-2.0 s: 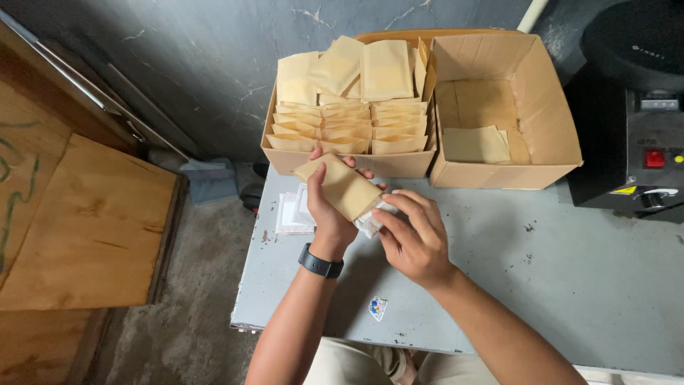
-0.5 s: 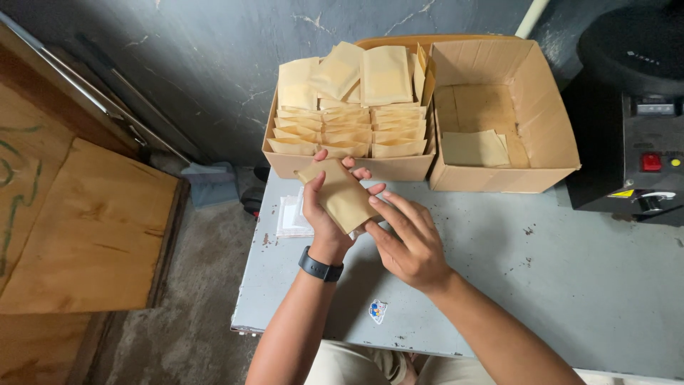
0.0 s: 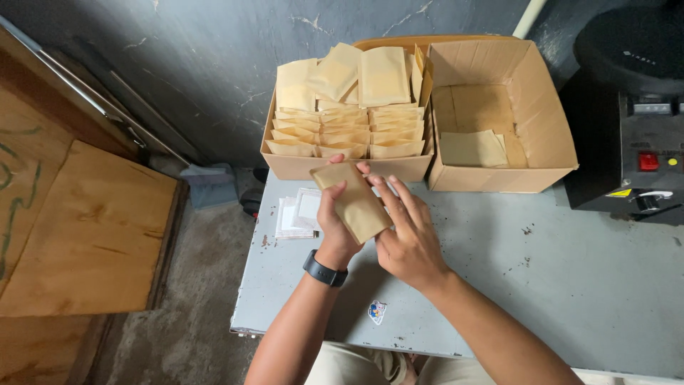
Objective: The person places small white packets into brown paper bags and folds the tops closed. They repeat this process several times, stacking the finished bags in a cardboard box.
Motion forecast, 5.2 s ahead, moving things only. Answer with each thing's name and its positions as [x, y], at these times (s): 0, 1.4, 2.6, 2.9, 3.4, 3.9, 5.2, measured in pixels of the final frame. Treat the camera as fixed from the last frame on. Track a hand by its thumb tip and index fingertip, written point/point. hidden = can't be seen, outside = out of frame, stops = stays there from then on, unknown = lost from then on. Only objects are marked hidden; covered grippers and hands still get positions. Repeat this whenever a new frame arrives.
brown paper bag: [353, 201] [407, 204] [293, 81] [289, 60] [298, 82] stops
brown paper bag: [470, 149] [470, 149] [470, 149] [470, 149] [470, 149] [470, 149] [471, 112]
left hand: [341, 183]/[341, 156] [419, 200]/[404, 208] [289, 81]/[285, 82] [275, 71]/[272, 70] [279, 90]/[274, 76] [317, 155]/[311, 136] [299, 162]/[298, 155]
right hand: [375, 220]/[378, 220] [422, 185]/[419, 194] [392, 206]/[394, 202] [388, 212]/[389, 206] [391, 207]/[392, 202] [465, 155]/[464, 150] [499, 106]/[499, 97]

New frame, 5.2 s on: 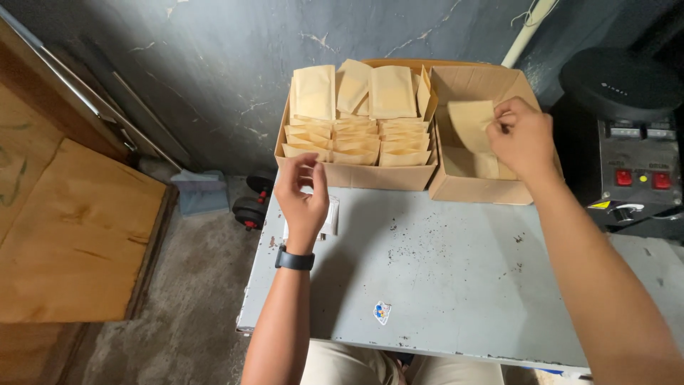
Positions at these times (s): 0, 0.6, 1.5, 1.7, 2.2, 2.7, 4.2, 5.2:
brown paper bag: [472, 126] [387, 178] [376, 183] [372, 182] [360, 173] [333, 197] [257, 182] [326, 181]
small white packet: [331, 216] [331, 216] [331, 216] [331, 216] [331, 216] hidden [330, 207] [374, 218]
left hand: [316, 163]/[316, 157] [368, 188]/[371, 193] [388, 208]/[382, 213] [391, 207]/[380, 212] [383, 199]/[377, 208] [325, 177]/[329, 148] [231, 169]/[243, 163] [314, 174]/[293, 153]
right hand: [494, 124]/[494, 116] [405, 197]/[398, 202] [405, 208]/[403, 199] [401, 215]/[394, 214] [394, 206]/[382, 201] [360, 226]/[354, 231] [329, 216]/[334, 200] [376, 207]/[375, 207]

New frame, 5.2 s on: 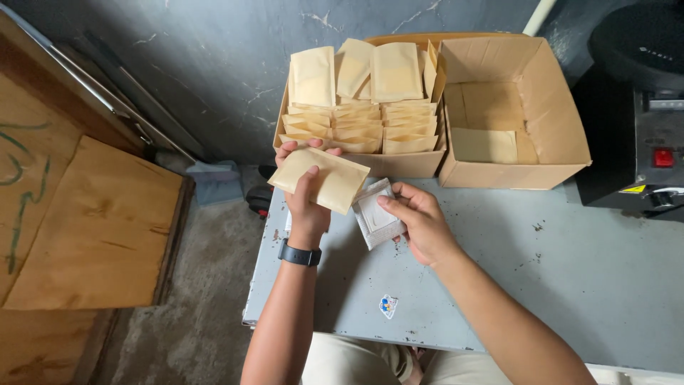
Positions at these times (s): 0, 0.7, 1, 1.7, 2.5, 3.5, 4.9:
brown paper bag: [321, 179] [332, 182] [336, 183] [337, 185] [342, 187] [346, 189] [365, 171]
small white packet: [378, 213] [391, 218] [390, 219] [394, 220] [392, 224] [395, 225] [408, 201]
left hand: [312, 169]/[291, 147] [331, 175]/[304, 147] [335, 176]/[309, 148] [340, 177]/[311, 147] [348, 179]/[321, 149] [351, 181]/[326, 151] [362, 176]/[321, 140]
right hand: [381, 201]/[381, 200] [388, 193]/[391, 199] [385, 195]/[386, 203] [385, 194]/[386, 201] [383, 201]/[384, 207] [394, 202]/[393, 195] [392, 196]/[393, 186]

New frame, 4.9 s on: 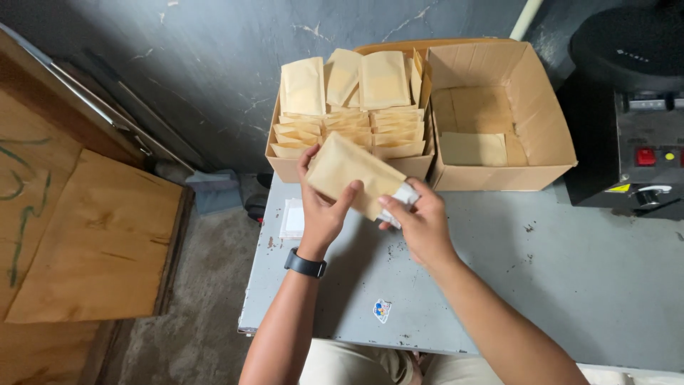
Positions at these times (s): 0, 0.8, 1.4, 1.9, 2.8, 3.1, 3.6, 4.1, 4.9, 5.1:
brown paper bag: [354, 176] [332, 192] [327, 190] [334, 191] [359, 196] [388, 179] [397, 189] [391, 205] [377, 194] [385, 204]
small white packet: [399, 204] [359, 205] [355, 213] [360, 214] hidden hidden hidden hidden hidden hidden
left hand: [351, 181]/[310, 147] [312, 177]/[315, 163] [298, 173]/[310, 166] [310, 173]/[322, 163] [343, 177]/[355, 173] [360, 177]/[376, 176] [401, 217]/[388, 191] [403, 211]/[391, 208] [390, 190]/[379, 197] [397, 196]/[385, 203]
right hand: [382, 200]/[383, 191] [374, 208]/[370, 207] [372, 217]/[369, 217] [373, 212]/[370, 211] [370, 210]/[382, 211] [407, 192]/[414, 182] [410, 185]/[426, 166] [410, 184]/[404, 208] [400, 195]/[395, 210] [406, 191]/[402, 203]

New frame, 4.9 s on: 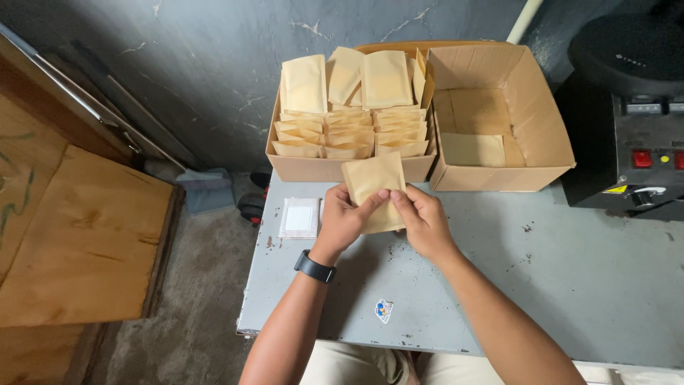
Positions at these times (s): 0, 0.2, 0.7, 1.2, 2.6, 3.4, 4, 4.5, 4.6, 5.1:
brown paper bag: [376, 192] [384, 202] [367, 190] [372, 177] [347, 79] stops
left hand: [393, 188]/[381, 195] [399, 194]/[387, 201] [355, 175]/[361, 196] [360, 180]/[362, 202] [343, 79]/[335, 79] [271, 139]/[274, 141] [278, 139]/[279, 138] stops
right hand: [400, 193]/[395, 209] [406, 189]/[402, 202] [383, 199]/[384, 221] [385, 197]/[388, 216] [392, 194]/[388, 200] [481, 162]/[468, 131] [476, 161]/[477, 155] [476, 165]/[479, 161] [475, 163]/[478, 159] [486, 165]/[474, 134]

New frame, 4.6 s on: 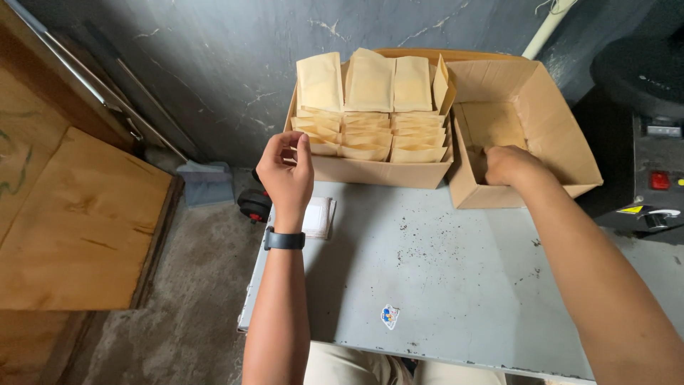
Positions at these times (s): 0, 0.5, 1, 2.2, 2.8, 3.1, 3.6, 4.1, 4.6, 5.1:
brown paper bag: [478, 165] [480, 162] [505, 159] [402, 185] [402, 191] [387, 174] [349, 151] [329, 170] [335, 162] [333, 172]
left hand: [301, 135]/[301, 135] [303, 136]/[303, 135] [309, 136]/[310, 140] [378, 174]/[378, 178] [385, 179]/[385, 180] [389, 179]/[384, 186] [311, 140]/[351, 140] [306, 145]/[326, 133] [308, 152]/[325, 141] [291, 152]/[318, 135]
right hand: [492, 176]/[494, 172] [502, 178]/[491, 147] [501, 144]/[518, 159] [414, 176]/[417, 187] [394, 207]/[409, 188] [401, 180]/[403, 165] [388, 164]/[372, 161] [366, 182]/[357, 183] [383, 185]/[378, 171] [365, 192]/[355, 196]

